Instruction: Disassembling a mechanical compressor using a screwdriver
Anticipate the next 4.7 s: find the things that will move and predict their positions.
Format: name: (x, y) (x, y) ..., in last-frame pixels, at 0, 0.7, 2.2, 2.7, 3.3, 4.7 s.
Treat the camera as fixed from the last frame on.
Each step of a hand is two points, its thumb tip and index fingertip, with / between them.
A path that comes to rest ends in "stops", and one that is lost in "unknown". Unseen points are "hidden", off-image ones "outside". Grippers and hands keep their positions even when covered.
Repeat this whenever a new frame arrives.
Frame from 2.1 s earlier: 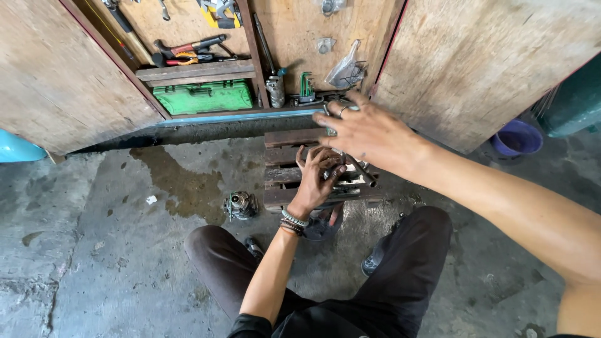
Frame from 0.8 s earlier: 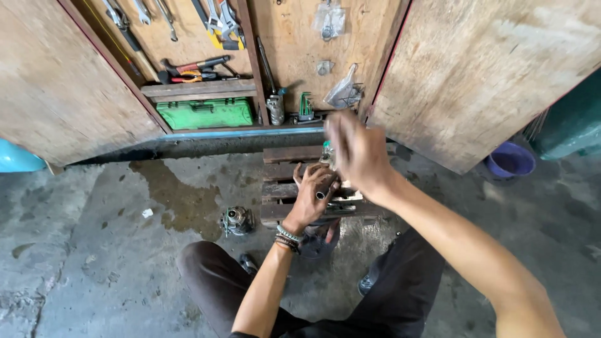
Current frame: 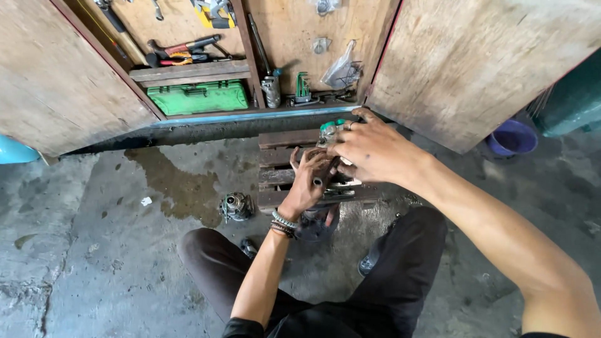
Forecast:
Y-shaped metal socket wrench: (330, 165) (341, 155) (331, 133) (329, 164) (330, 167) (342, 161)
right hand: (342, 167)/(344, 152) (356, 132)/(333, 118) (341, 144)/(347, 141) (333, 151)/(339, 149) (344, 148)/(345, 146) (355, 143)/(344, 145)

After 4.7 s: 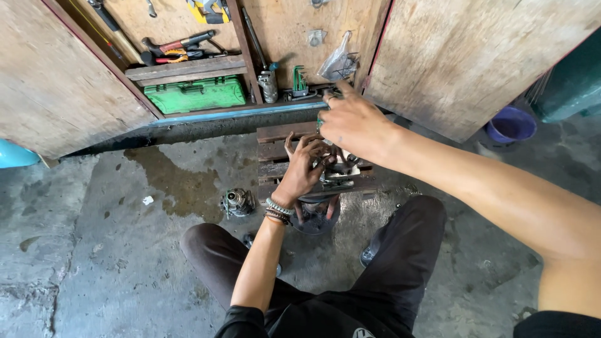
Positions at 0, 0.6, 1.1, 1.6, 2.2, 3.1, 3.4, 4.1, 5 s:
Y-shaped metal socket wrench: (337, 148) (340, 149) (331, 114) (332, 151) stops
right hand: (349, 130)/(339, 132) (351, 131)/(334, 126) (337, 132)/(344, 129) (338, 130)/(342, 136) (352, 124)/(339, 124) (349, 129)/(321, 123) (329, 140)/(337, 136) (351, 127)/(339, 125) (346, 131)/(342, 131)

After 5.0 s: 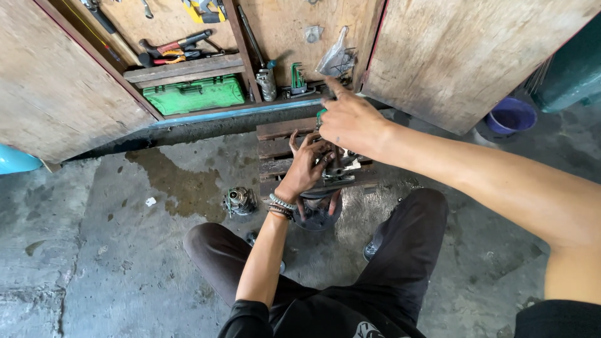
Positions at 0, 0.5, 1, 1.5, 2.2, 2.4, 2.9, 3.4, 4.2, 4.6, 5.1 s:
Y-shaped metal socket wrench: (336, 147) (329, 113) (331, 148) (319, 119) (342, 144) (343, 143) (346, 148) (332, 133) (333, 147) (331, 148) (343, 147)
left hand: (333, 155)/(331, 156) (336, 149)/(336, 152) (333, 151)/(327, 158) (336, 151)/(334, 155) (335, 153)/(333, 154) (341, 157)/(335, 155) (352, 162)/(328, 127) (350, 170)/(340, 141) (346, 165)/(328, 139) (351, 164)/(318, 128) (348, 168)/(319, 115)
right hand: (345, 127)/(341, 128) (333, 144)/(347, 140) (340, 124)/(346, 124) (323, 138)/(336, 134) (353, 124)/(326, 132) (341, 124)/(321, 132) (337, 138)/(316, 141) (330, 136)/(332, 137) (321, 136)/(333, 135) (319, 144)/(333, 137) (329, 137)/(342, 139)

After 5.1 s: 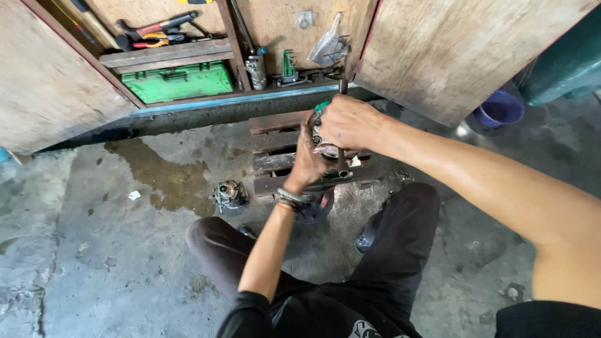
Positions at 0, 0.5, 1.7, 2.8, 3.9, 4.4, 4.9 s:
Y-shaped metal socket wrench: (342, 141) (337, 145) (339, 133) (350, 138) (345, 115) (359, 135) (349, 106)
left hand: (347, 163)/(316, 107) (351, 171)/(354, 134) (341, 164)/(350, 130) (355, 152)/(349, 148) (347, 149)/(343, 149) (350, 150)/(349, 144) (351, 150)/(346, 149)
right hand: (327, 131)/(340, 133) (328, 139)/(342, 138) (343, 125)/(352, 118) (332, 137)/(356, 122) (354, 138)/(361, 133) (372, 105)/(372, 115) (355, 125)/(355, 122)

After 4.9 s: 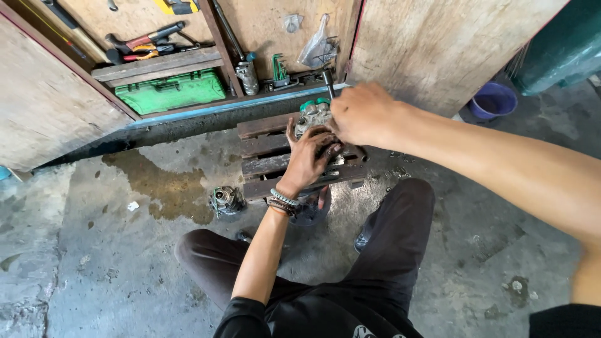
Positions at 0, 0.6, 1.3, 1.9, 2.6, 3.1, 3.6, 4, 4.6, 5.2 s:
Y-shaped metal socket wrench: (335, 103) (338, 106) (338, 106) (335, 132) (341, 126) (343, 130) (331, 101) (348, 134) (324, 111) (324, 121)
right hand: (342, 122)/(343, 120) (360, 116)/(375, 114) (338, 131)/(355, 141) (337, 115)/(348, 122) (356, 102)/(340, 90) (355, 113)/(346, 114) (339, 134)/(353, 141) (361, 70)/(313, 99) (335, 120)/(349, 121) (354, 126)/(330, 133)

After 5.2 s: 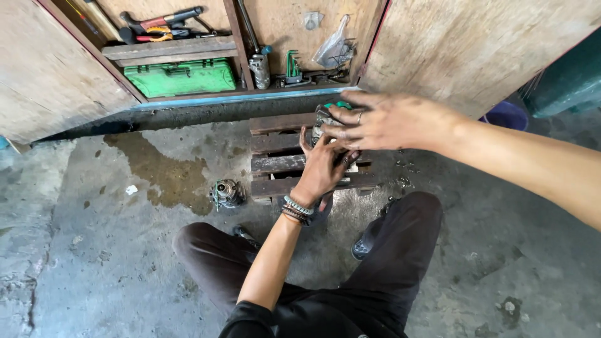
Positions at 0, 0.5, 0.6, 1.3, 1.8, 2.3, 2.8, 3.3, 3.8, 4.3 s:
Y-shaped metal socket wrench: (346, 130) (355, 113) (353, 111) (355, 145) (353, 112) (358, 124) (343, 121) (348, 127) (349, 128) (362, 133)
left hand: (357, 157)/(354, 156) (357, 155)/(355, 154) (358, 154)/(354, 154) (357, 156)/(351, 158) (357, 156)/(352, 152) (354, 153)/(349, 151) (355, 155)/(350, 153) (348, 156)/(348, 152) (354, 152)/(352, 155) (343, 162)/(349, 149)
right hand: (376, 137)/(350, 142) (355, 140)/(375, 150) (362, 128)/(376, 139) (380, 112)/(396, 129) (354, 140)/(377, 152) (369, 158)/(347, 129) (343, 141)/(365, 137) (375, 128)/(340, 143) (361, 140)/(371, 134) (388, 103)/(348, 90)

